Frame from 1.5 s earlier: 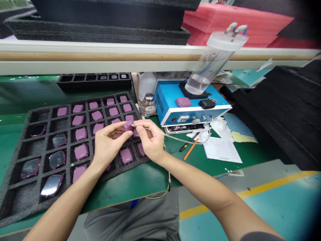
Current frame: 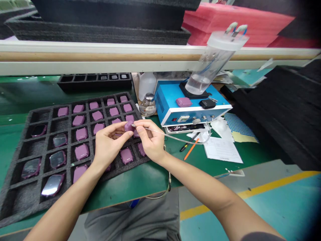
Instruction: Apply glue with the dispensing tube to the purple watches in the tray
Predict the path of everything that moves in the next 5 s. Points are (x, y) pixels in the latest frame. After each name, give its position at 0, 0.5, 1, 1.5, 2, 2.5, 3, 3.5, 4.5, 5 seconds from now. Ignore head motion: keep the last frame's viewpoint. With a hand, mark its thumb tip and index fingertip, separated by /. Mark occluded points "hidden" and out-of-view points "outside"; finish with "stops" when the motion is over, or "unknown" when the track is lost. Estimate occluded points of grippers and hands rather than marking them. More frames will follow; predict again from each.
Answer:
purple watch: (129, 127) (130, 126) (67, 120) (62, 127) stops
purple watch: (60, 140) (60, 140) (60, 140) (94, 134) (130, 127) stops
left hand: (134, 133)/(129, 123) (134, 132)/(129, 123) (72, 124)/(67, 116) (65, 144)/(56, 141) (132, 129)/(128, 117) (130, 130)/(125, 123) (135, 132)/(127, 126) stops
right hand: (138, 127)/(135, 127) (139, 127)/(135, 127) (139, 134)/(136, 133) (140, 133)/(137, 130) (143, 129)/(139, 127) (141, 129)/(138, 127) (142, 129)/(139, 128) (142, 130)/(139, 127) (140, 127)/(137, 125) (140, 126)/(137, 126)

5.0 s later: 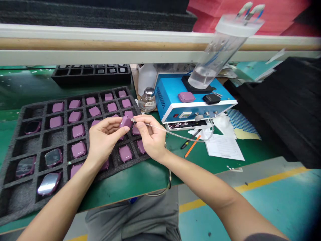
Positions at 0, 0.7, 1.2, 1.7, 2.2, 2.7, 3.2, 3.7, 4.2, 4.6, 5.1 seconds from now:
clear glue dispensing tube with metal tip: (164, 130) (164, 130) (164, 130) (164, 130) (164, 130) (161, 132) (162, 137) (163, 134) (165, 132) (161, 132) (161, 133)
purple watch: (126, 123) (126, 122) (126, 123) (126, 123) (126, 123) (122, 125) (59, 140) stops
purple watch: (53, 157) (53, 157) (53, 157) (53, 157) (53, 157) (53, 157) (76, 146) (100, 135) (125, 124) (128, 128) (128, 129)
left hand: (133, 128)/(125, 120) (132, 128)/(125, 120) (132, 128)/(125, 121) (133, 128)/(125, 121) (133, 129)/(125, 121) (132, 127)/(124, 122) (57, 140)/(54, 135) (56, 166)/(50, 159) (130, 127)/(123, 119) (131, 133)/(127, 124) (131, 134)/(128, 125)
right hand: (139, 123)/(135, 122) (138, 124)/(135, 122) (138, 123)/(135, 123) (138, 123)/(135, 122) (138, 123)/(135, 122) (138, 126)/(134, 125) (139, 130)/(136, 128) (143, 128)/(139, 125) (141, 124)/(136, 122) (139, 129)/(135, 126) (139, 129)/(135, 127)

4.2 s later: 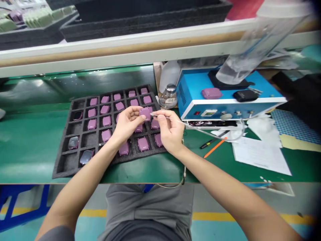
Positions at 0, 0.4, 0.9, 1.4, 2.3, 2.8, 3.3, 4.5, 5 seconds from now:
left hand: (149, 117)/(143, 110) (150, 123)/(147, 115) (150, 124)/(147, 116) (150, 123)/(147, 115) (151, 121)/(146, 113) stops

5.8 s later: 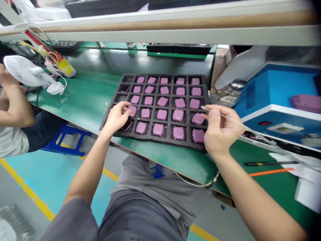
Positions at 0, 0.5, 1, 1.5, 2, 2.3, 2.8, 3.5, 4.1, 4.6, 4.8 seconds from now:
purple watch: (126, 125) (154, 115) (191, 100) (195, 104) stops
left hand: (129, 112)/(130, 106) (125, 124)/(124, 119) (195, 105)/(190, 92) (198, 108)/(195, 99) (200, 110)/(196, 99) (199, 110)/(197, 99) (197, 109)/(194, 98) stops
right hand: (213, 110)/(206, 110) (216, 109)/(209, 108) (215, 105)/(208, 103) (212, 107)/(207, 103) (210, 108)/(207, 103) (208, 108)/(206, 103) (209, 105)/(204, 103) stops

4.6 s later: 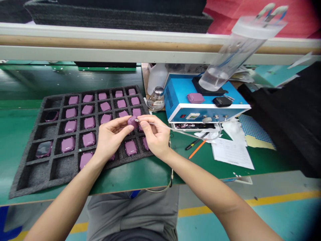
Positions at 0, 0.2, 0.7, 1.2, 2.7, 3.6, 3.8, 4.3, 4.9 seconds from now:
purple watch: (133, 122) (133, 122) (133, 122) (132, 123) (64, 169) stops
purple watch: (44, 149) (44, 149) (44, 149) (44, 149) (58, 136) (133, 122) stops
left hand: (136, 127)/(132, 117) (136, 127)/(132, 117) (137, 127)/(132, 117) (137, 128)/(132, 117) (63, 138)/(61, 132) (139, 126)/(134, 119) stops

